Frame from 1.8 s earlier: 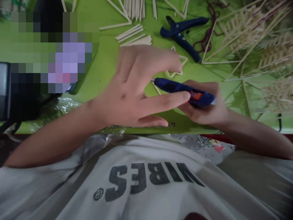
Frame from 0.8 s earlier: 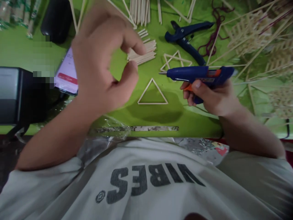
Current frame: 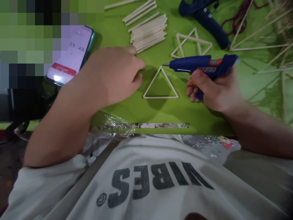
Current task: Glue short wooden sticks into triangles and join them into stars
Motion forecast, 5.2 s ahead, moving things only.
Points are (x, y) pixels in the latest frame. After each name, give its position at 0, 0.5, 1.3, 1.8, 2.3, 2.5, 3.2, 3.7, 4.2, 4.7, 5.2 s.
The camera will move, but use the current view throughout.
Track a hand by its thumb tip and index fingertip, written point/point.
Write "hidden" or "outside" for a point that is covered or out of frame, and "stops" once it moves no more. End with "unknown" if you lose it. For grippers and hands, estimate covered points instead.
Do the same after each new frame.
left hand: (138, 72)/(139, 72) (137, 75)/(137, 75) (139, 77)/(140, 75) (138, 77)/(141, 75) (138, 76)/(140, 75) (138, 78)/(140, 74) (139, 79)/(140, 74) (139, 80)/(140, 74) (139, 79)/(140, 74) (140, 80)/(141, 72) (140, 81)/(141, 73)
right hand: (192, 71)/(189, 84) (190, 73)/(190, 86) (187, 73)/(190, 84) (188, 74)/(193, 86) (187, 73)/(192, 87) (188, 74)/(194, 88) (187, 74)/(191, 87) (191, 77)/(190, 86) (190, 73)/(187, 84) (190, 71)/(186, 82) (191, 76)/(189, 86)

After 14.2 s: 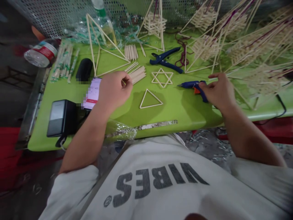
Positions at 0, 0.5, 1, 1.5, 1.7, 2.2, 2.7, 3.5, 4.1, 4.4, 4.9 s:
blue hot glue gun: (195, 86) (206, 84) stops
six-pointed wooden stick star: (162, 78) (162, 77) (161, 59) (149, 67) (151, 70) (157, 68) (163, 74) (167, 78) (153, 72) (153, 72) (163, 78)
left hand: (132, 84)/(130, 86) (132, 85)/(130, 87) (135, 78)/(133, 75) (144, 81)/(139, 82) (144, 81)/(138, 85) (142, 79)/(138, 80) (142, 84)/(138, 82) (147, 88)/(140, 87) (140, 79)/(134, 79) (140, 80)/(135, 80) (146, 86)/(139, 86)
right hand: (200, 84)/(207, 80) (164, 74)/(165, 72) (166, 49)/(163, 53) (160, 67)/(159, 73) (157, 69)/(157, 75) (175, 64)/(172, 68) (179, 74)/(169, 74) (185, 80)/(181, 86) unknown

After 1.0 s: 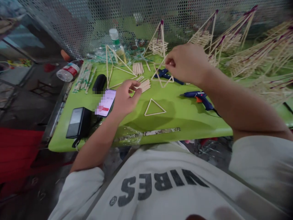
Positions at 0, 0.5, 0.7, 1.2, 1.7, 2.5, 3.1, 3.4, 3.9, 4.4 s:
six-pointed wooden stick star: (163, 75) (152, 82) (153, 84) (158, 84) (163, 87) (166, 91) (155, 85) (156, 86) (163, 91) (157, 91)
left hand: (141, 90)/(140, 87) (148, 92)/(145, 93) (149, 92)/(144, 95) (147, 91)/(143, 91) (147, 95)/(144, 93) (151, 98)/(145, 97) (145, 91)/(140, 90) (145, 91)/(141, 91) (150, 96)/(144, 96) (150, 93)/(144, 96)
right hand: (168, 66)/(165, 69) (162, 81)/(161, 85) (160, 82)/(160, 87) (174, 79)/(172, 81) (177, 87)/(169, 87) (182, 92)/(179, 97) unknown

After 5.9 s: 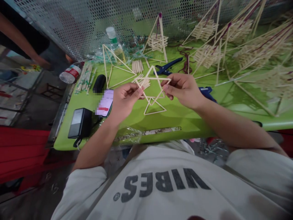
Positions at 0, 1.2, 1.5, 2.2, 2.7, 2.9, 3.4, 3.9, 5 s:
six-pointed wooden stick star: (152, 86) (143, 76) (144, 77) (151, 84) (152, 85) (143, 77) (119, 80) (123, 98) (129, 98)
left hand: (145, 90)/(143, 90) (137, 83)/(133, 86) (138, 84)/(134, 86) (144, 90)/(140, 92) (144, 90)/(140, 92) (135, 82)/(133, 88) (122, 84)/(126, 92) (133, 92)/(131, 103) (135, 93)/(133, 104)
right hand: (161, 89)/(162, 88) (208, 42)/(210, 54) unknown

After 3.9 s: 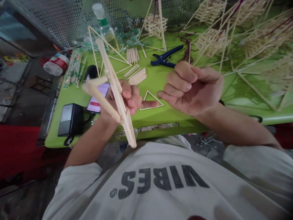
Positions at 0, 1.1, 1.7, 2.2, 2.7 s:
six-pointed wooden stick star: (112, 93) (119, 92) (123, 93) (125, 94) (130, 95)
left hand: (123, 85)/(123, 99) (125, 87)/(126, 100) (127, 82)/(129, 98) (131, 90)/(130, 101) (128, 87)/(127, 104)
right hand: (197, 53)/(192, 79) (182, 76)/(189, 86) (178, 84)/(201, 88) (178, 95)/(202, 89) (192, 90)/(192, 104)

